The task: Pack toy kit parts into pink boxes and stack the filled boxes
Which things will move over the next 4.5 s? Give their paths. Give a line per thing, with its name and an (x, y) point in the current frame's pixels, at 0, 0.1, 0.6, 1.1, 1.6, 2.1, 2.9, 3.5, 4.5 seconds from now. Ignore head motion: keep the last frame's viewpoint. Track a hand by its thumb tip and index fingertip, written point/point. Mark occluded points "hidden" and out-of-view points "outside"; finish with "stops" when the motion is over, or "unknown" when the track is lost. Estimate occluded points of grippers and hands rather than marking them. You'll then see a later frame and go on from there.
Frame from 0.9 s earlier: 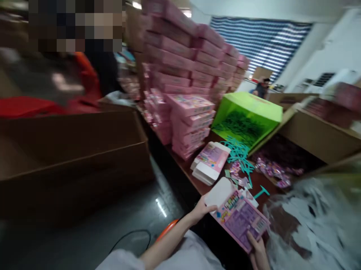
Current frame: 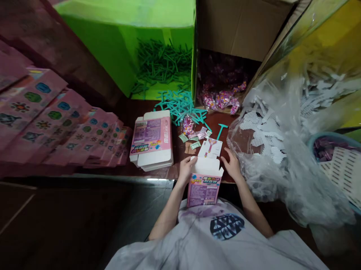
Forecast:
pink toy kit box: (204, 185) (205, 185) (207, 189) (207, 189) (207, 189) (210, 186) (212, 182) stops
white instruction card: (211, 149) (211, 149) (213, 149) (215, 171) (214, 170) (210, 172) hidden hidden hidden
small green packet: (195, 145) (195, 145) (196, 144) (192, 146) (206, 165) hidden hidden hidden hidden
bag of colorful beads: (188, 125) (188, 125) (188, 125) (188, 125) (188, 125) (188, 125) (188, 125) (189, 128) (213, 148)
teal T-shaped tool: (221, 130) (221, 130) (221, 130) (221, 130) (221, 130) (221, 130) (221, 130) (221, 130) (232, 126)
white plastic pegboard: hidden hidden hidden hidden hidden (251, 120) (252, 120) (247, 128) (252, 117)
left hand: (198, 157)/(196, 160) (200, 155)/(199, 158) (197, 147)/(196, 142) (190, 148)/(193, 147) (203, 163)/(205, 164) (199, 164)/(203, 169) (200, 147)/(203, 146) (194, 137)/(189, 126) (207, 155)/(210, 147)
right hand: (223, 156)/(224, 147) (218, 150)/(222, 142) (216, 148)/(221, 139) (221, 169)/(225, 172) (216, 164)/(215, 166) (218, 173)/(217, 173) (249, 134)/(250, 125) (236, 123)/(235, 117) (232, 122)/(232, 124)

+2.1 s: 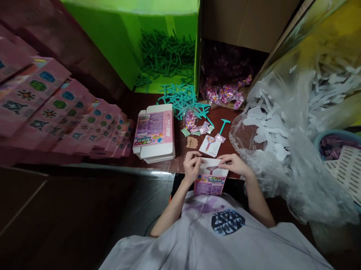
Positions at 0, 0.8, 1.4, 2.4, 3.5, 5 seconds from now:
bag of colorful beads: (190, 119) (190, 119) (191, 123) (215, 143) hidden hidden
teal T-shaped tool: (224, 125) (224, 125) (224, 125) (234, 122) hidden hidden
white plastic pegboard: (255, 115) (256, 115) (250, 124) (256, 111) (213, 138) (218, 151)
left hand: (200, 158)/(204, 163) (201, 141)/(204, 141) (195, 132)/(191, 121) (209, 149)/(211, 142) (203, 147)/(205, 143) (206, 151)/(206, 155)
right hand: (218, 167)/(218, 167) (252, 130)/(254, 121) (239, 118)/(238, 112) (235, 117)/(234, 119) (209, 147)/(208, 141) (222, 156)/(221, 154)

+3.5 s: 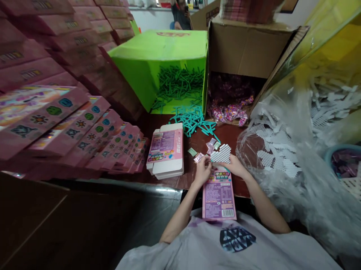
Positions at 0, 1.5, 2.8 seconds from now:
white plastic pegboard: (221, 154) (226, 166) (225, 163)
cream patterned sheet: (353, 187) (353, 187) outside
left hand: (212, 163)/(213, 158) (215, 167)/(215, 171) (211, 167)/(206, 169)
right hand: (218, 162)/(217, 157) (230, 172)/(229, 169) outside

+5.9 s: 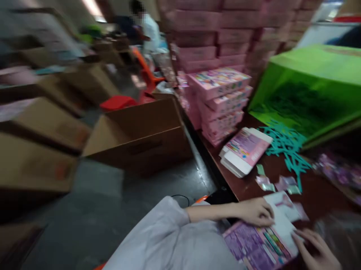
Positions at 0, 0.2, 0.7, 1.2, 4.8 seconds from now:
pink toy kit box: (261, 240) (263, 244) (268, 246) (254, 234) (234, 79)
left hand: (274, 228)/(268, 228) (273, 235)/(268, 233) (260, 251)/(259, 253) (267, 200)/(273, 198) (204, 89)/(196, 72)

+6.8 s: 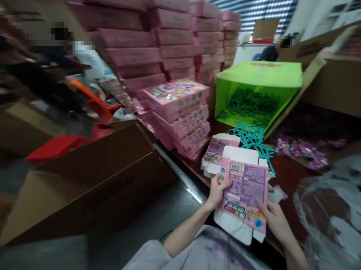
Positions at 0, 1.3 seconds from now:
pink toy kit box: (244, 192) (257, 237)
left hand: (235, 184)/(232, 179) (251, 203)/(249, 204)
right hand: (257, 198)/(253, 199) (274, 204)/(266, 205)

